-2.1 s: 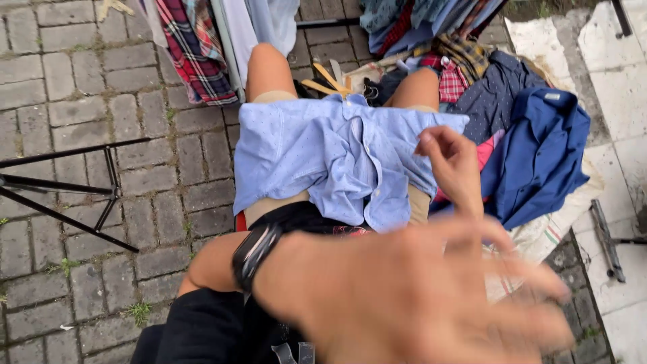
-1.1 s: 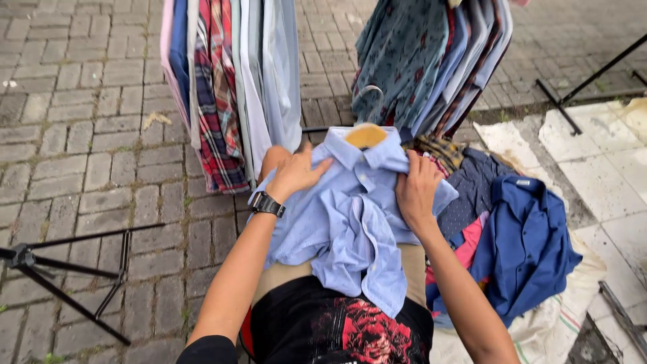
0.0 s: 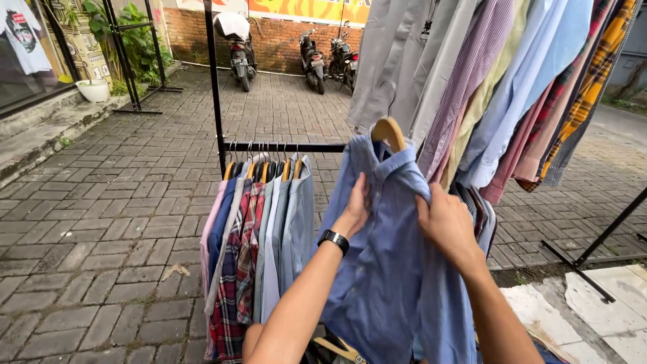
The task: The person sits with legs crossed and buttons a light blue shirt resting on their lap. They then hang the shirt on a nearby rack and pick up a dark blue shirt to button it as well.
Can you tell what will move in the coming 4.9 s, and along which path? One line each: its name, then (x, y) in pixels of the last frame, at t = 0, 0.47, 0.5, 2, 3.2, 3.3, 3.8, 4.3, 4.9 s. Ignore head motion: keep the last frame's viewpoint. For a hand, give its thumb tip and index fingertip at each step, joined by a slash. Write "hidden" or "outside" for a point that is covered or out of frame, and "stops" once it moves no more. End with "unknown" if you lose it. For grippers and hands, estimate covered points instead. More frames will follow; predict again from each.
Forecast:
light blue shirt with wooden hanger: (389, 253) (364, 276) (359, 278) (310, 238) (297, 257) stops
left hand: (366, 164)/(368, 170) (352, 202)/(347, 201) (353, 206)/(340, 205) (297, 217)/(293, 221) (399, 319)/(404, 294) (432, 334)/(442, 318) outside (464, 355)/(458, 355) (451, 315)/(449, 305)
right hand: (416, 198)/(428, 201) (352, 236)/(359, 238) (349, 234)/(354, 238) (340, 268)/(333, 249) (430, 327)/(432, 320) (461, 354)/(463, 347) outside outside outside

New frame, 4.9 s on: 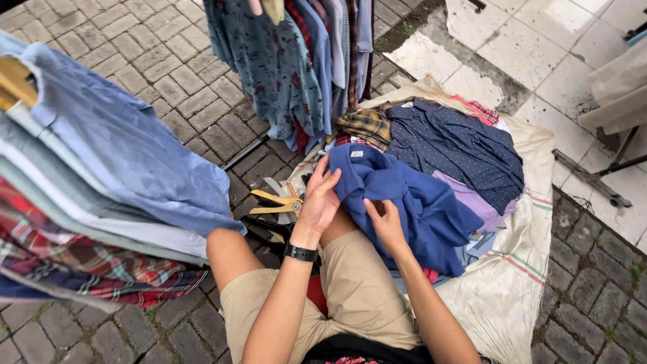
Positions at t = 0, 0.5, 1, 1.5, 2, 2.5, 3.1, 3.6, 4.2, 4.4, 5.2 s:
dark blue shirt: (404, 207) hidden outside outside outside outside outside outside outside outside outside
left hand: (337, 167)/(333, 151) (209, 332)/(157, 292) outside outside outside/(279, 357) outside/(275, 363) outside outside outside outside outside/(297, 354)
right hand: (368, 198)/(369, 204) (336, 283)/(330, 283) (265, 353)/(268, 360) (289, 349)/(290, 345) (292, 342)/(292, 340) (306, 315)/(305, 308) (299, 337)/(293, 339) outside/(305, 361) (309, 341)/(302, 335) outside/(319, 342) (320, 330)/(315, 327)

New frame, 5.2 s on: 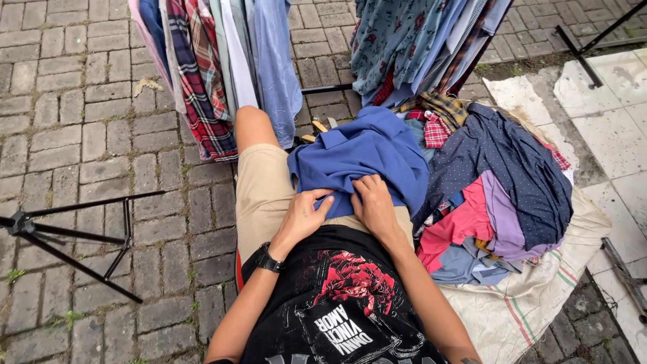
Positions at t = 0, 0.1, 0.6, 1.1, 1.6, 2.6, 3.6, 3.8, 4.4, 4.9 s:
left hand: (331, 199)/(332, 193) (331, 200)/(330, 191) (347, 207)/(342, 207) (336, 209)/(330, 213) (332, 210)/(326, 214) (333, 211)/(331, 209) (362, 191)/(362, 190) (361, 193)/(361, 192) (357, 197)/(362, 199) (352, 200)/(351, 199)
right hand: (354, 193)/(352, 189) (354, 190)/(352, 190) (344, 198)/(346, 206) (334, 200)/(335, 206) (331, 199)/(331, 201) (336, 206)/(335, 208) (360, 192)/(370, 185) (365, 193)/(370, 185) (366, 199)/(368, 202) (366, 203)/(381, 200)

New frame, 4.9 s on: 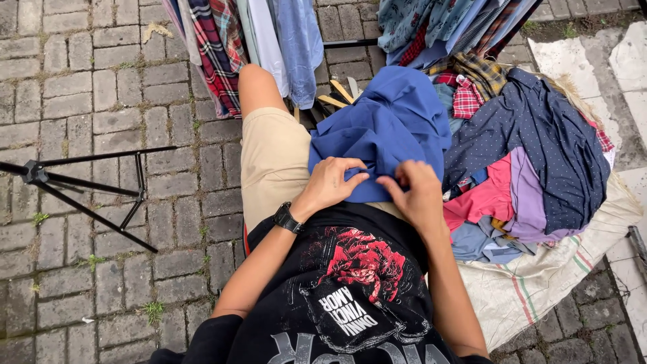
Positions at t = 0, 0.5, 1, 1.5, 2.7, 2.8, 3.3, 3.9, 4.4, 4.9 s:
left hand: (368, 175)/(367, 174) (362, 182)/(361, 186) (365, 195)/(366, 182) (360, 185)/(364, 168) (353, 195)/(362, 179) (351, 198)/(356, 187) (369, 192)/(365, 187) (385, 169)/(389, 171) (382, 188)/(392, 185) (361, 176)/(361, 185)
right hand: (383, 178)/(400, 177) (387, 177)/(404, 175) (378, 176)/(384, 172) (372, 184)/(378, 179) (415, 159)/(419, 156) (392, 180)/(408, 172) (412, 172)/(406, 170) (393, 173)/(398, 176) (389, 173)/(389, 178) (390, 186)/(405, 186)

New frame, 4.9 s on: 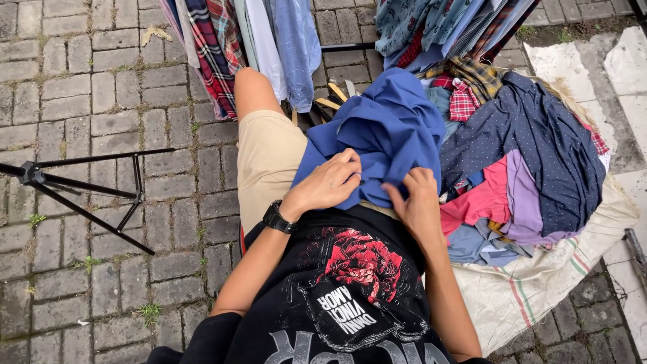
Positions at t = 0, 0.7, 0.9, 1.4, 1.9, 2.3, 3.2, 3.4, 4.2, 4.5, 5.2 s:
dark blue shirt: (375, 142) (369, 161) (368, 164) (365, 174) (364, 158) (363, 151) (390, 209) (369, 208) stops
black hanger: hidden hidden hidden hidden hidden hidden hidden hidden (335, 118) (340, 128) (359, 110)
left hand: (357, 175)/(358, 183) (316, 135)/(319, 127) (333, 146)/(323, 123) (322, 153)/(315, 107) (350, 113)/(349, 94) (342, 113)/(343, 89) (355, 197)/(381, 202) (361, 110)/(369, 112) (347, 137)/(341, 145) (343, 134)/(341, 142) (356, 136)/(350, 140)
right hand: (387, 184)/(402, 184) (439, 232)/(441, 238) (422, 136)/(418, 151) (345, 144)/(343, 142) (387, 152)/(402, 115) (407, 83)/(387, 67) (404, 159)/(394, 162) (379, 83)/(377, 86) (329, 134)/(331, 125) (331, 141)/(334, 136) (361, 127)/(360, 113)

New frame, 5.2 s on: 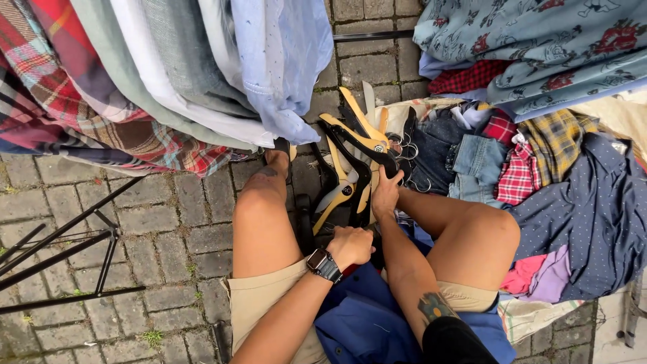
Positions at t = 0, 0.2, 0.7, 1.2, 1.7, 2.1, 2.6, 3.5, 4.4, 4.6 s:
dark blue shirt: (372, 313) (372, 313) (413, 327) outside outside outside outside outside outside outside
black hanger: (380, 157) (379, 144) (529, 162) outside outside outside outside outside outside outside
left hand: (374, 249)/(365, 238) (396, 272)/(376, 265) (386, 332)/(394, 324) outside outside outside outside outside outside outside
right hand: (379, 182)/(380, 164) (383, 165)/(394, 141) (479, 202)/(488, 201) outside outside outside outside outside outside outside

